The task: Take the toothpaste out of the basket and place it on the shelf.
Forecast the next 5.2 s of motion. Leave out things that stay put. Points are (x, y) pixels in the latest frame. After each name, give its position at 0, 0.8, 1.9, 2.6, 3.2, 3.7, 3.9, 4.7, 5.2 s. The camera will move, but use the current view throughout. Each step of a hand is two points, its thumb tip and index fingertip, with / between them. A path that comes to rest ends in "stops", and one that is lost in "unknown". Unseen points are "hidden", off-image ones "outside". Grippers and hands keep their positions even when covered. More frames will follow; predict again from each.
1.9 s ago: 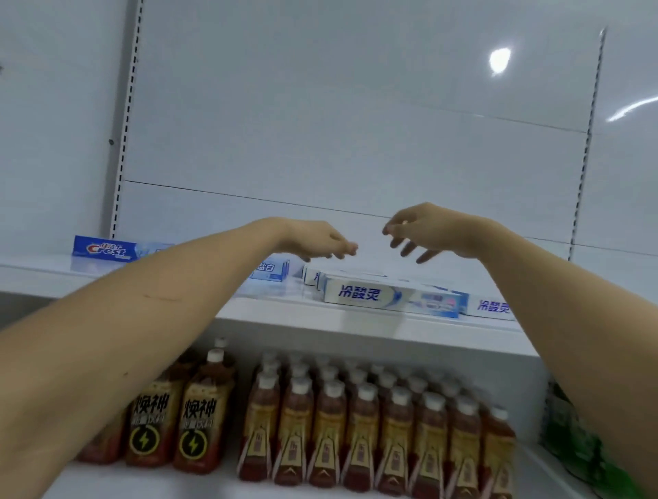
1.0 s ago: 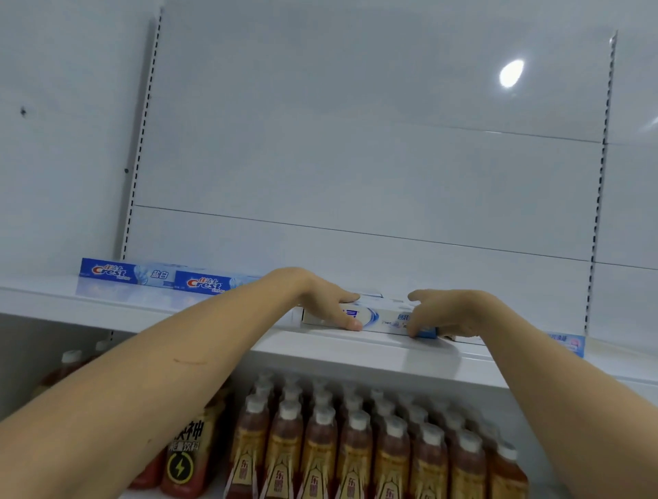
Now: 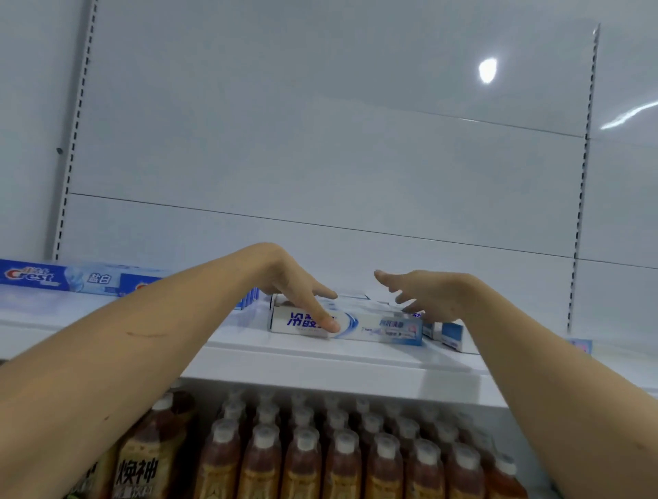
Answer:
row of white and blue toothpaste boxes: (347, 319) (327, 317) (319, 312) (319, 312) (310, 307) (301, 307) (300, 307) (313, 311) (313, 311)
left hand: (335, 332)/(334, 296) (305, 336)/(314, 295) (262, 282)/(244, 290) (271, 265)/(245, 277) (302, 308)/(308, 284) (305, 271)/(288, 274) (288, 271)/(265, 285) (328, 267)/(303, 271) (447, 279)/(403, 279)
right hand: (371, 279)/(385, 295) (358, 280)/(355, 294) (368, 300)/(363, 300) (340, 277)/(349, 283) (339, 285)/(364, 289) (341, 275)/(349, 300) (340, 275)/(348, 297) (356, 257)/(361, 267) (481, 245)/(466, 268)

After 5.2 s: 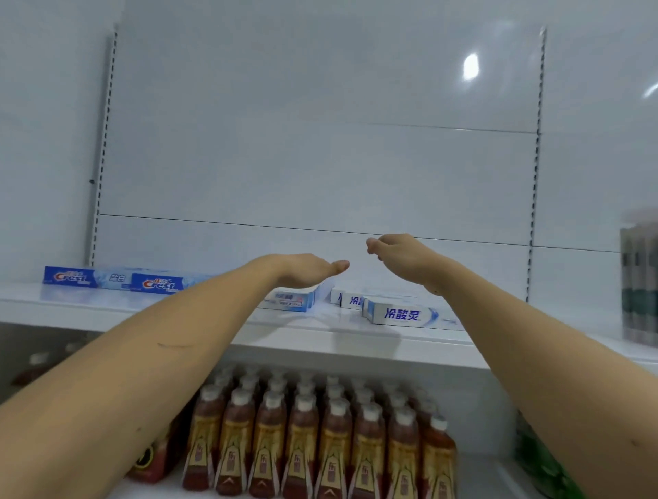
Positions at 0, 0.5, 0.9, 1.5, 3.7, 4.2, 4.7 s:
row of white and blue toothpaste boxes: (416, 311) (430, 317) (405, 310) (399, 307) (357, 309) (360, 308) (364, 306)
left hand: (352, 265)/(335, 268) (382, 311)/(373, 286) (367, 312)/(368, 293) (333, 277)/(302, 286) (354, 285)/(331, 297) unknown
right hand: (374, 238)/(375, 257) (434, 317)/(457, 295) (431, 319)/(445, 300) (438, 279)/(441, 292) (383, 278)/(395, 286) unknown

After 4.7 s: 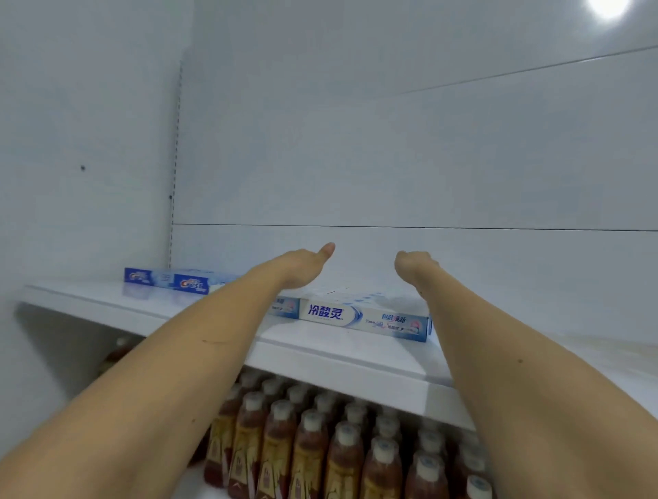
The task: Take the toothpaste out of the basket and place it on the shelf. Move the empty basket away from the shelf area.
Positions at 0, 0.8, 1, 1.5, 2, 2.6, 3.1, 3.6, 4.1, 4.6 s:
left hand: (331, 243)/(312, 254) outside/(151, 462) outside outside outside outside outside unknown
right hand: (402, 256)/(414, 260) (91, 473)/(166, 413) outside outside unknown

